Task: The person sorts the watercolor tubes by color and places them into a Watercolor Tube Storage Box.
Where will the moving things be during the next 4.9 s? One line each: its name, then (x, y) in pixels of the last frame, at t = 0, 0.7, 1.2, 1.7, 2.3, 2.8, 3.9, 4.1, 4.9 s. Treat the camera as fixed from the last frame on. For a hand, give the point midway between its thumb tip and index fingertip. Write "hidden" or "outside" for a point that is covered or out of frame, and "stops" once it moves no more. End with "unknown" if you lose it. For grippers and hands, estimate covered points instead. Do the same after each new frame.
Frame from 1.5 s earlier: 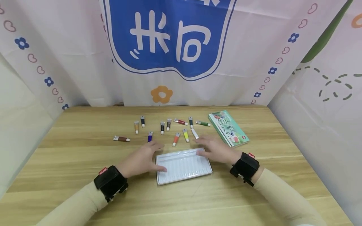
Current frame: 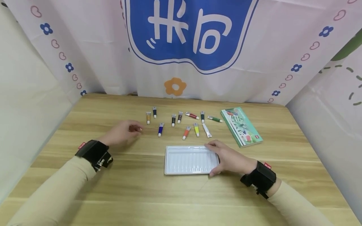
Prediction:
reddish-brown paint tube: (135, 129) (134, 128) (136, 128) (135, 128) (145, 134) (160, 144) (168, 161) stops
left hand: (137, 132) (131, 129) (131, 129) (130, 129) (139, 135) (151, 144) (164, 153) (166, 153) (169, 155)

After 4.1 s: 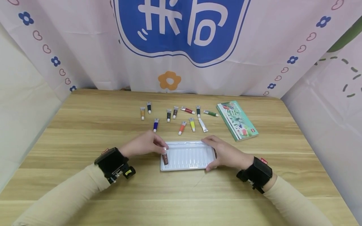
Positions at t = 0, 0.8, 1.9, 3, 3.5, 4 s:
left hand: (162, 150) (165, 152) (166, 160) (152, 134) (138, 115) (138, 111)

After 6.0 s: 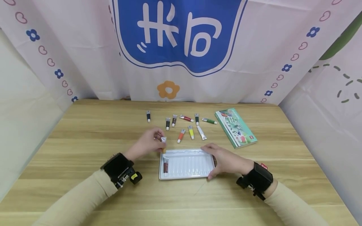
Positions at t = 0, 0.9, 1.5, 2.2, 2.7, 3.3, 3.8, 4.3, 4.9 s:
ochre paint tube: (164, 148) (170, 166) stops
left hand: (161, 142) (169, 159) (169, 163) (169, 163) (168, 166) (168, 167) (167, 166) (166, 156) (177, 133)

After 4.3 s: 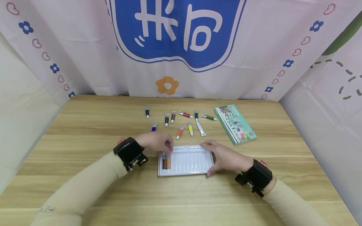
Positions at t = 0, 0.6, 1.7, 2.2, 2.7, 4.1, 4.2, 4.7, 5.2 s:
orange paint tube: (180, 132) (180, 132) (178, 133) (175, 132) (168, 132) (173, 160) stops
left hand: (165, 153) (176, 129) (177, 131) (177, 127) (169, 126) (171, 153) (171, 153) (170, 155) (171, 157)

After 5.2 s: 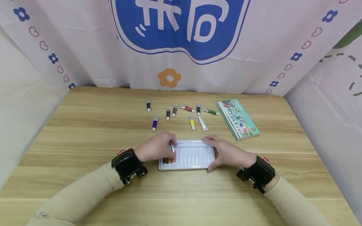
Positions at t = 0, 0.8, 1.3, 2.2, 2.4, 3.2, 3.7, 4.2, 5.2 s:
left hand: (172, 152) (172, 149) (171, 146) (172, 158) (172, 159) (172, 159) (170, 140) (169, 114) (171, 111)

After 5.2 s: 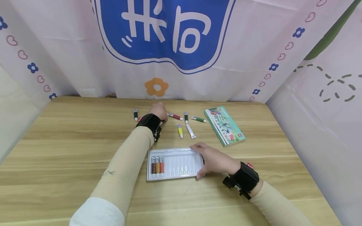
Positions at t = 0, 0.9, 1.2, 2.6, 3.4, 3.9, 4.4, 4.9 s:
dark brown paint tube: hidden (160, 126) (161, 134) (166, 163) (165, 166) stops
left hand: (159, 119) (160, 121) (159, 127) (163, 153) (165, 165) (164, 168) (164, 169) (161, 163)

